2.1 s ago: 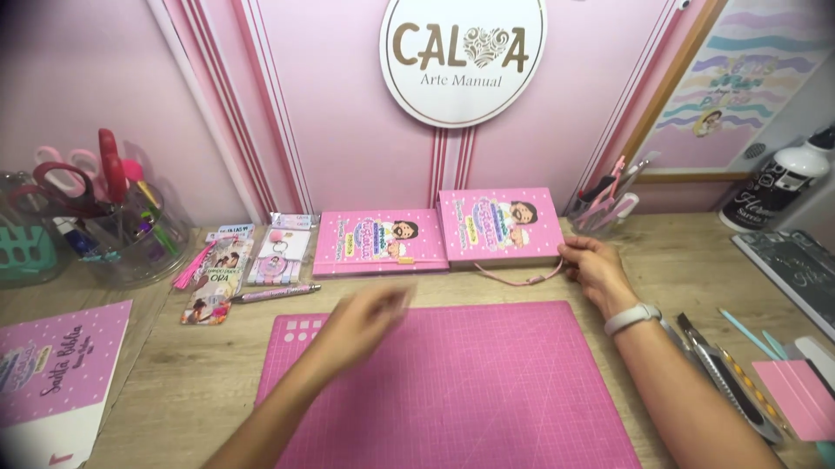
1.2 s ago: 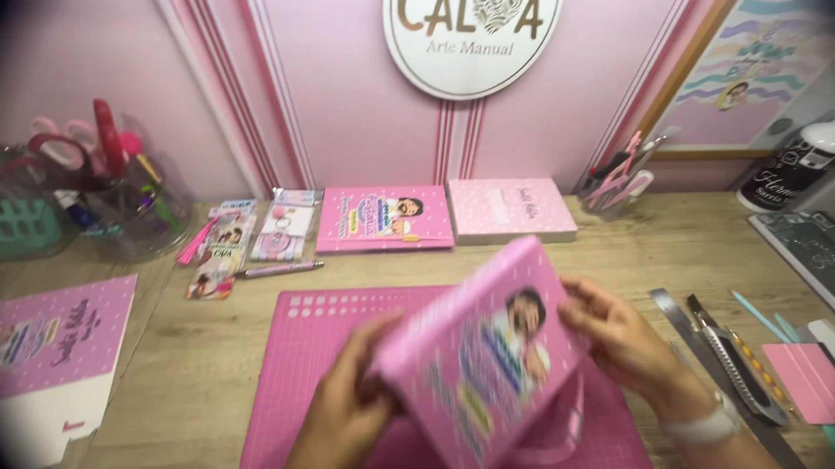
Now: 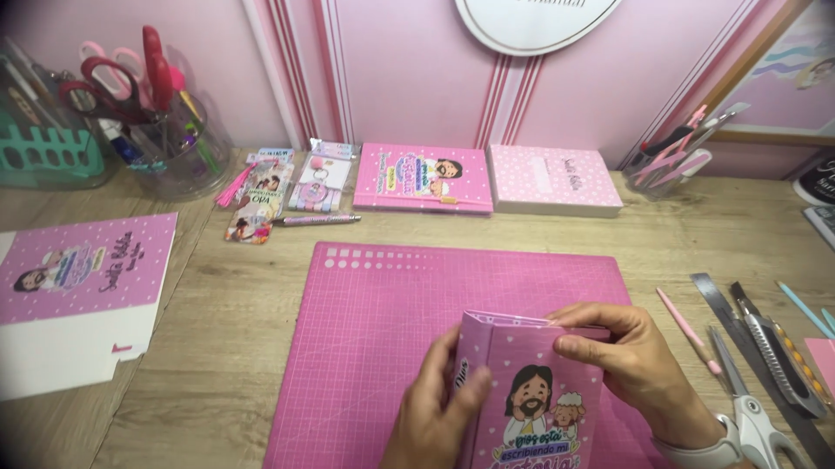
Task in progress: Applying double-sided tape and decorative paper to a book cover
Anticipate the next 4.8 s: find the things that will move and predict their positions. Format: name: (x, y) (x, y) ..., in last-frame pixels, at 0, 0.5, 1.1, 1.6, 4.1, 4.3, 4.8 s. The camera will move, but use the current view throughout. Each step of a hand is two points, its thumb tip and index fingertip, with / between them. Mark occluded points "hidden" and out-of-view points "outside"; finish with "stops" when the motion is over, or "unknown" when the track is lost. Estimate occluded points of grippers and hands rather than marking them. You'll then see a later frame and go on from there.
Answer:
pink illustrated hardcover book cover with floral lining: (528, 397) (533, 383) (534, 383) (425, 349) stops
light pink Santa Biblia book block: (553, 179) (553, 179) (553, 179) (553, 179) (563, 157) (609, 113) (544, 347)
left hand: (486, 368)/(471, 322) (513, 433)/(450, 342) (495, 424)/(504, 384) (352, 376)/(377, 401) unknown
right hand: (560, 347)/(557, 327) (558, 296)/(564, 294) (609, 261)/(570, 273) (548, 333)/(565, 263) (604, 117)/(654, 96) (640, 66)/(719, 7) (788, 188)/(565, 184)

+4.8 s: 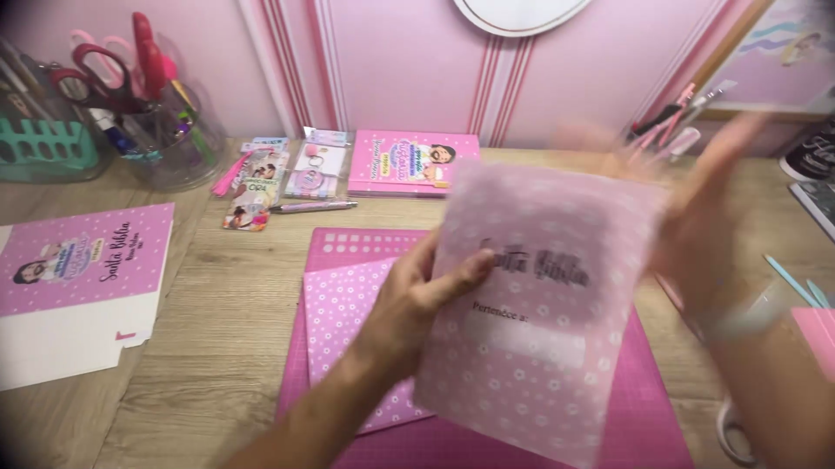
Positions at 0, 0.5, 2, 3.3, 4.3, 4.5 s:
pink illustrated hardcover book cover with floral lining: (424, 337) (424, 337) (403, 346) (413, 317) (397, 362) (396, 365)
light pink Santa Biblia book block: (535, 306) (522, 308) (445, 304) (448, 311) (458, 310) (457, 312)
left hand: (488, 264)/(493, 235) (286, 315)/(280, 264) (353, 319)/(353, 307) (432, 312)/(421, 315) (412, 325)/(448, 328) (400, 323)/(448, 328)
right hand: (757, 141)/(552, 148) (539, 308)/(526, 270) (441, 299)/(448, 214) (472, 312)/(447, 277) (478, 434)/(505, 330) (478, 431)/(504, 327)

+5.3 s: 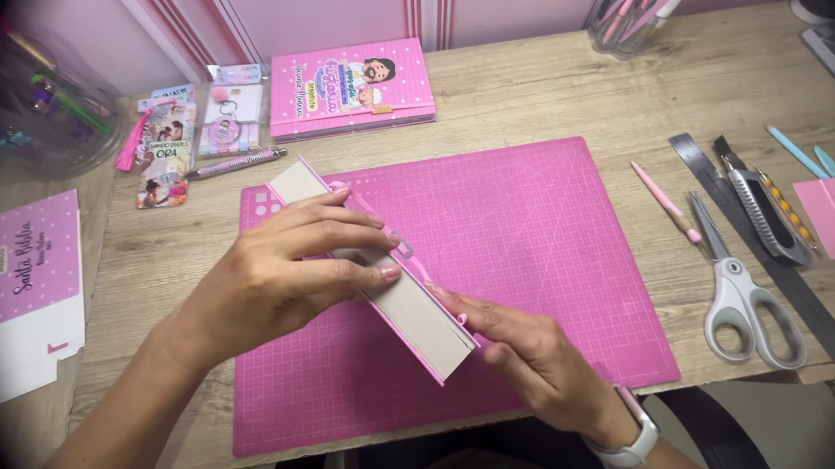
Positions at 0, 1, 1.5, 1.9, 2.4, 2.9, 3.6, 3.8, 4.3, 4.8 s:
pink illustrated hardcover book cover with floral lining: (385, 276) (379, 278) (371, 288) (381, 288) (368, 318) (362, 329) (363, 332) (366, 332) (416, 325) (439, 328)
light pink Santa Biblia book block: (385, 280) (385, 283) (370, 307) (379, 314) (347, 374) (328, 390) (340, 397) (345, 395) (449, 324) (433, 294)
left hand: (368, 286)/(393, 279) (363, 283)/(383, 278) (330, 299)/(352, 288) (332, 308)/(351, 287) (284, 335)/(311, 292) (262, 338)/(274, 295) (265, 346)/(283, 308) (271, 342)/(290, 303) (408, 328)/(453, 295) (334, 333)/(329, 236)
right hand: (481, 353)/(440, 303) (426, 392)/(476, 274) (439, 366)/(451, 312) (443, 370)/(453, 321) (437, 390)/(471, 323) (425, 400)/(457, 333) (421, 395)/(453, 329) (420, 403)/(453, 327) (458, 376)/(487, 294) (494, 342)/(521, 290)

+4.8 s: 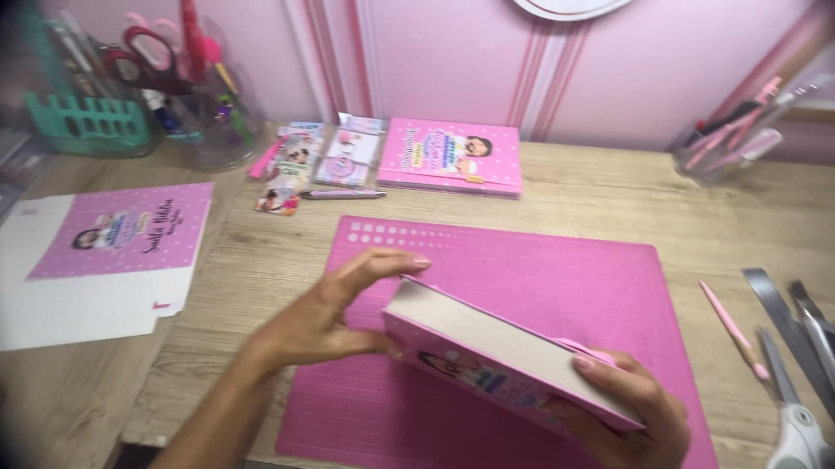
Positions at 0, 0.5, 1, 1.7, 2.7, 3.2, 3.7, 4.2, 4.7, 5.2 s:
pink illustrated hardcover book cover with floral lining: (502, 378) (498, 372) (504, 375) (495, 361) (555, 393) (555, 413) (598, 386) (600, 381) (580, 333) (549, 330)
light pink Santa Biblia book block: (502, 345) (509, 341) (532, 324) (476, 245) (585, 345) (593, 363) (632, 343) (631, 336) (594, 377) (564, 410)
left hand: (405, 356)/(428, 270) (420, 341)/(435, 308) (437, 324)/(432, 261) (465, 339)/(459, 312) (451, 350)/(441, 261) (441, 364)/(464, 246) (466, 362)/(486, 289) (482, 350)/(487, 286) (497, 378)/(487, 330) (447, 335)/(480, 322)
right hand: (547, 408)/(585, 364) (569, 397)/(593, 363) (591, 381)/(617, 352) (622, 389)/(647, 280) unknown

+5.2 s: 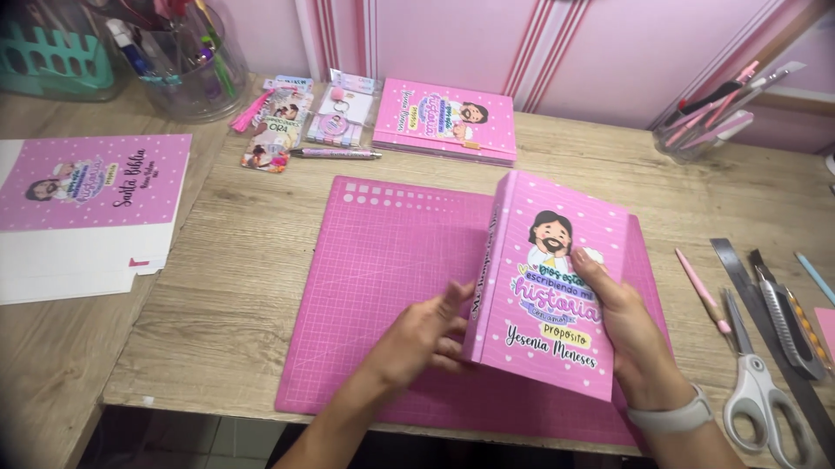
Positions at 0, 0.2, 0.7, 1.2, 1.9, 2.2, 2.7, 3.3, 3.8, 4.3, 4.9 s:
pink illustrated hardcover book cover with floral lining: (551, 287) (545, 286) (541, 288) (537, 287) (419, 261) (400, 256) (400, 256) (426, 274) (445, 280) (317, 285) (313, 291)
light pink Santa Biblia book block: (553, 365) (542, 377) (538, 370) (536, 334) (532, 290) (533, 294) (563, 300) (574, 284) (672, 184) (600, 308) (499, 318)
left hand: (453, 290)/(476, 284) (441, 274)/(477, 280) (478, 287)/(468, 255) (545, 380)/(497, 279) (340, 321)/(303, 313) (474, 316)/(439, 261) (488, 300)/(470, 245) (459, 229)/(458, 201) (398, 246)/(401, 225) (269, 254)/(269, 238) (245, 289)/(232, 255)
right hand: (571, 259)/(552, 262) (564, 257)/(543, 266) (562, 254)/(545, 260) (616, 238)/(542, 249) (552, 278)/(552, 256) (557, 276)/(550, 262) (582, 283)/(580, 271) (597, 272)/(603, 238) (706, 172)/(716, 130) (614, 246)/(587, 222) (490, 292)/(469, 241)

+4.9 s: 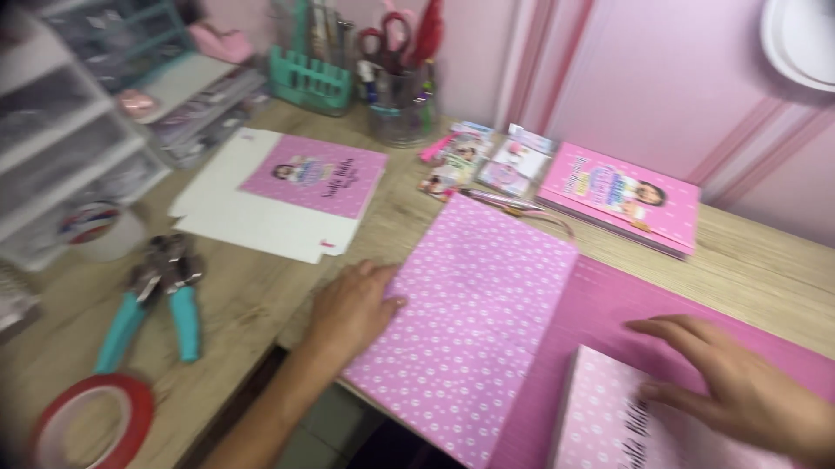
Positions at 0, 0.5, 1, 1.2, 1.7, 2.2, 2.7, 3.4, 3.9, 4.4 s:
light pink Santa Biblia book block: (639, 423) (664, 449) stops
red double-sided tape roll: (91, 427) (198, 450) outside outside outside outside outside outside stops
right hand: (641, 392)/(626, 328) outside/(586, 402) outside outside outside outside outside outside outside outside

